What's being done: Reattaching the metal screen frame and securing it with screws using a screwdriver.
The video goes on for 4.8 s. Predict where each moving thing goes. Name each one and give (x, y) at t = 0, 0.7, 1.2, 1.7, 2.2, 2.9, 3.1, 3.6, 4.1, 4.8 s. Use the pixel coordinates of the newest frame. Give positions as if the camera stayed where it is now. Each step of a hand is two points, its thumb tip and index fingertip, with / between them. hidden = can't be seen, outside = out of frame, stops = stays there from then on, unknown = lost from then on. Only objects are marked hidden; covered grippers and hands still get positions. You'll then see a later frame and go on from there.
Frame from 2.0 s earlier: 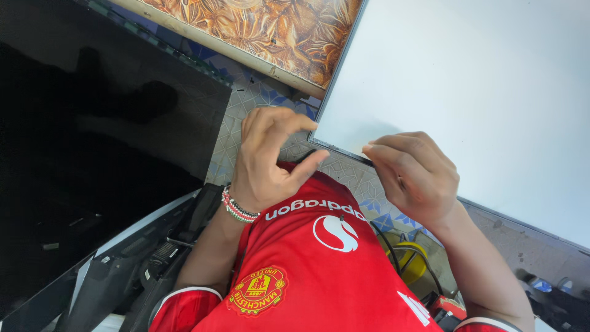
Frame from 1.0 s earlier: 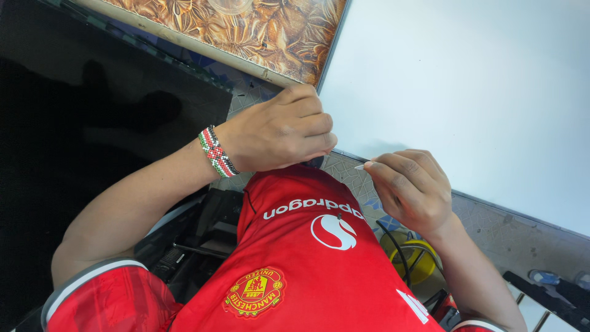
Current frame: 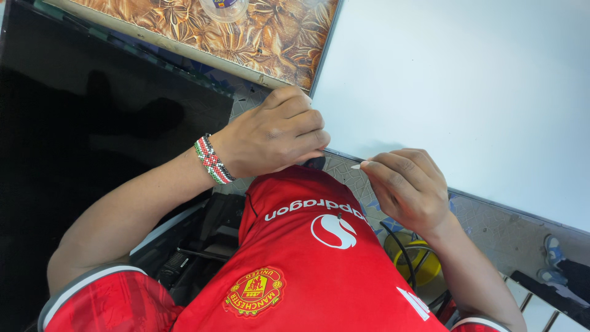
small pointed metal blade: (356, 167) (361, 168) (372, 172) (374, 175) (378, 178) (360, 167) (363, 171) (363, 174) (393, 206) (406, 251)
left hand: (327, 148)/(318, 145) (329, 164)/(321, 147) unknown
right hand: (369, 174)/(366, 171) (375, 179)/(369, 175) (385, 181)/(374, 174) (386, 182)/(377, 174) (389, 189)/(382, 181) (374, 176)/(370, 173) (377, 179)/(372, 177) (374, 182)/(373, 180) (398, 212)/(401, 213) (409, 263)/(403, 255)

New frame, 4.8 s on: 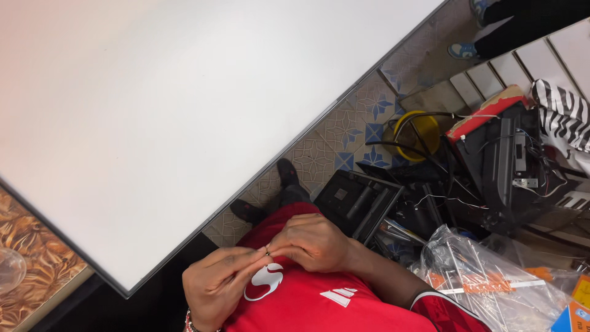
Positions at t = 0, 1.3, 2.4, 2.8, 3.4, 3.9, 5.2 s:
small pointed metal blade: (267, 250) (395, 73) (359, 86) stops
left hand: (270, 268)/(266, 256) (352, 88)/(350, 96) (331, 117)/(358, 121) stops
right hand: (274, 258)/(270, 254) (408, 72)/(399, 74) (368, 78)/(362, 84) (366, 79)/(361, 85) stops

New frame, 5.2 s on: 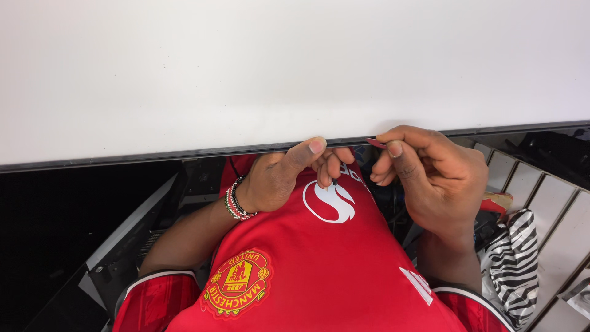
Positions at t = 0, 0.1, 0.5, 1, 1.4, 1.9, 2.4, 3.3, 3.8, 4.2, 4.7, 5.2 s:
small pointed metal blade: (376, 143) (378, 143) (377, 142) (378, 142) (376, 143) (408, 141) (414, 132) (422, 135) (433, 137) (441, 136) (440, 134) (420, 136)
left hand: (319, 143)/(351, 168) (319, 143)/(351, 168) (319, 144)/(350, 167) (319, 144)/(351, 167) (320, 144)/(351, 167) (356, 163)/(367, 147) (354, 147)/(350, 154) (375, 150)/(353, 153) (353, 149)/(344, 162) (348, 136)/(342, 142) (335, 128)/(337, 133) (368, 144)/(354, 147)
right hand: (394, 146)/(384, 143) (395, 147)/(385, 144) (397, 143)/(387, 141) (396, 144)/(386, 140) (392, 145)/(381, 143) (430, 146)/(416, 139) (435, 139)/(420, 132) (445, 147)/(427, 134) (447, 151)/(427, 137) (451, 150)/(433, 136) (449, 147)/(431, 135) (441, 149)/(424, 138)

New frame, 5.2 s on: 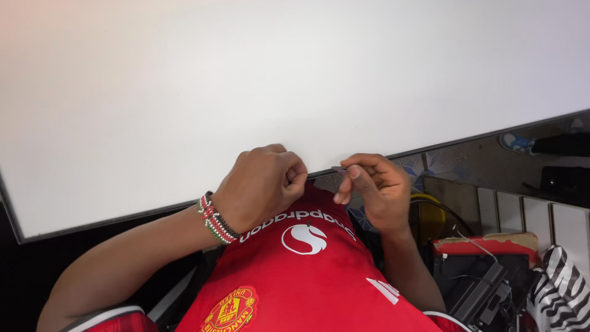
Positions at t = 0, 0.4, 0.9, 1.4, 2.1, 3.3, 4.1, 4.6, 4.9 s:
small pointed metal blade: (339, 169) (327, 192) (325, 174) (326, 171) hidden hidden hidden hidden hidden
thin black adhesive strip: hidden hidden hidden hidden hidden hidden (306, 172) (289, 175) (273, 176)
left hand: (303, 180)/(297, 185) (299, 177)/(294, 183) (302, 173)/(296, 179) (304, 171)/(294, 177) (302, 172)/(290, 186) (296, 177)/(297, 181) (299, 175)/(289, 182) (276, 176)/(274, 179) (250, 180)/(252, 179)
right hand: (355, 175)/(344, 170) (347, 201)/(335, 202) (338, 176)/(328, 177) (339, 175)/(330, 177) (338, 176)/(329, 176) (338, 177)/(331, 184) (338, 177)/(330, 184) (337, 177)/(330, 188) (337, 179)/(331, 189)

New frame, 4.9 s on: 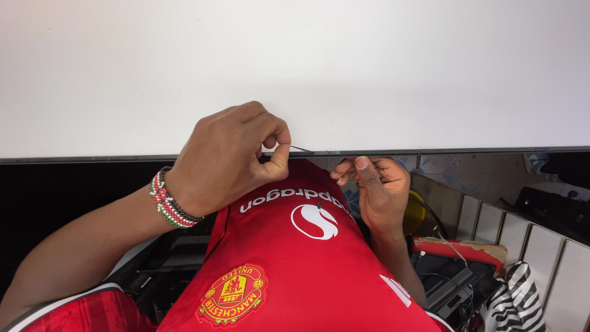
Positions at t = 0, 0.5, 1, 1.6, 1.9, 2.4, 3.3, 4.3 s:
small pointed metal blade: hidden hidden (380, 163) (357, 155) (357, 154) (354, 155) (355, 156) (361, 182)
left hand: (273, 148)/(277, 147) (250, 187)/(252, 199) (323, 198)/(331, 193) (332, 204)/(337, 199) (334, 215)/(332, 214) (330, 208)/(347, 203) (330, 162)/(349, 171) (336, 206)/(341, 204)
right hand: (362, 165)/(351, 173) (363, 166)/(350, 169) (386, 178)/(383, 163) (368, 165)/(363, 162) (369, 164)/(361, 163) (365, 166)/(357, 162) (368, 164)/(359, 163) (370, 191)/(365, 181)

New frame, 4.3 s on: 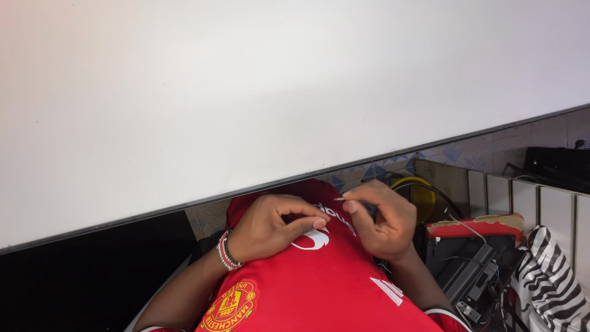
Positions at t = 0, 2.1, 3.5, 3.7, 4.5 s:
left hand: (323, 225)/(329, 221) (277, 181)/(289, 163) (287, 157)/(284, 162) (287, 156)/(286, 162) unknown
right hand: (350, 205)/(343, 196) (374, 208)/(356, 194) (341, 165)/(326, 185) stops

